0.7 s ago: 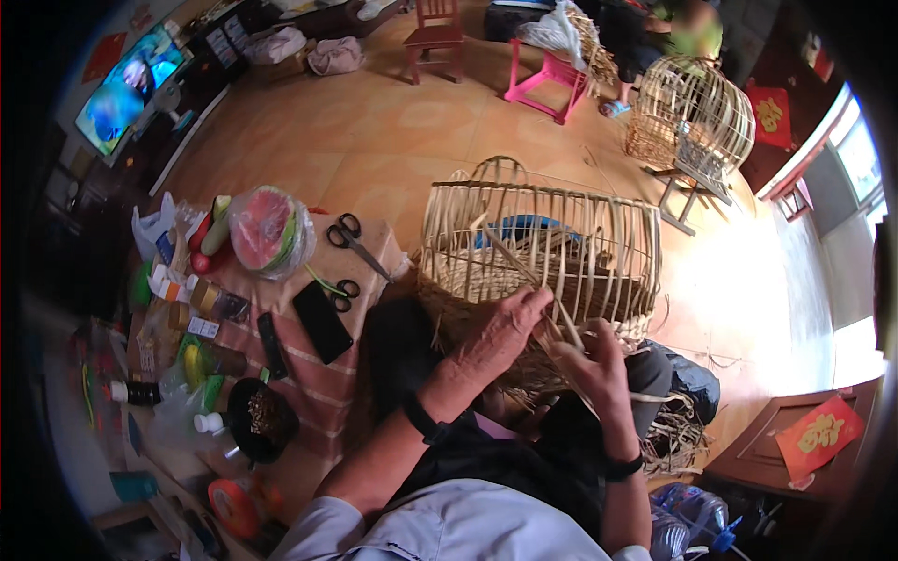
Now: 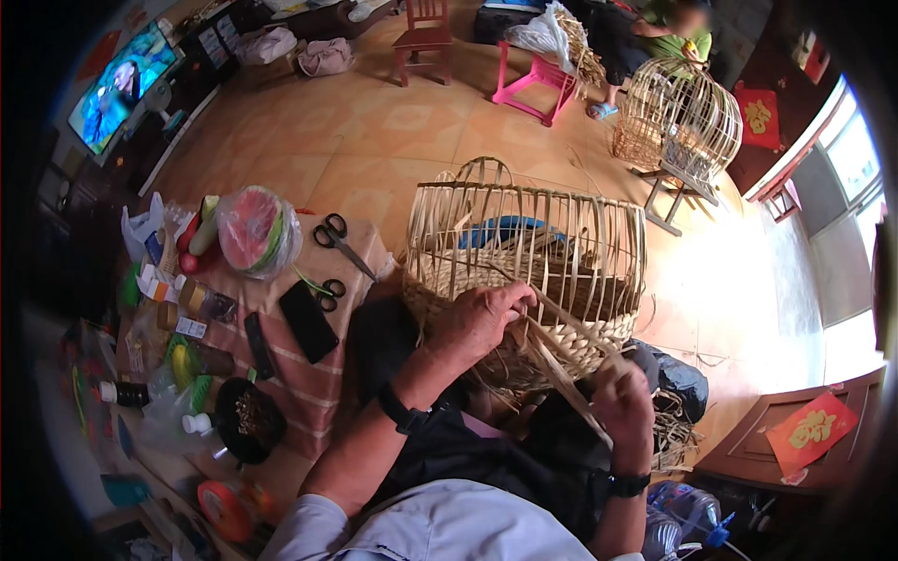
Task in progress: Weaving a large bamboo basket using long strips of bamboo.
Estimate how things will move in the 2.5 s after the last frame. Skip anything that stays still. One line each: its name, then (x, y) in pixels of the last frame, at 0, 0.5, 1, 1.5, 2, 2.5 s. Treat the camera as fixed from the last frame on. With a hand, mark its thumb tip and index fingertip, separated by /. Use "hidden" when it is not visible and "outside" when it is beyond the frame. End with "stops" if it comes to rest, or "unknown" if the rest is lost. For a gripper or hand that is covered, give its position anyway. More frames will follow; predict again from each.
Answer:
long bamboo weaving strips: (561, 337) (574, 348) (558, 350) (535, 323) (544, 340) (543, 344)
left hand: (517, 315)/(529, 297) (521, 312)/(522, 300) (513, 310)/(514, 302) (515, 310)/(520, 291) (517, 322)/(515, 318) (524, 319)/(527, 304)
right hand: (621, 374)/(607, 378) (682, 383)/(686, 367) (596, 341)/(593, 336) (529, 310)/(540, 311) (571, 341)/(574, 329) (563, 361)/(565, 352)

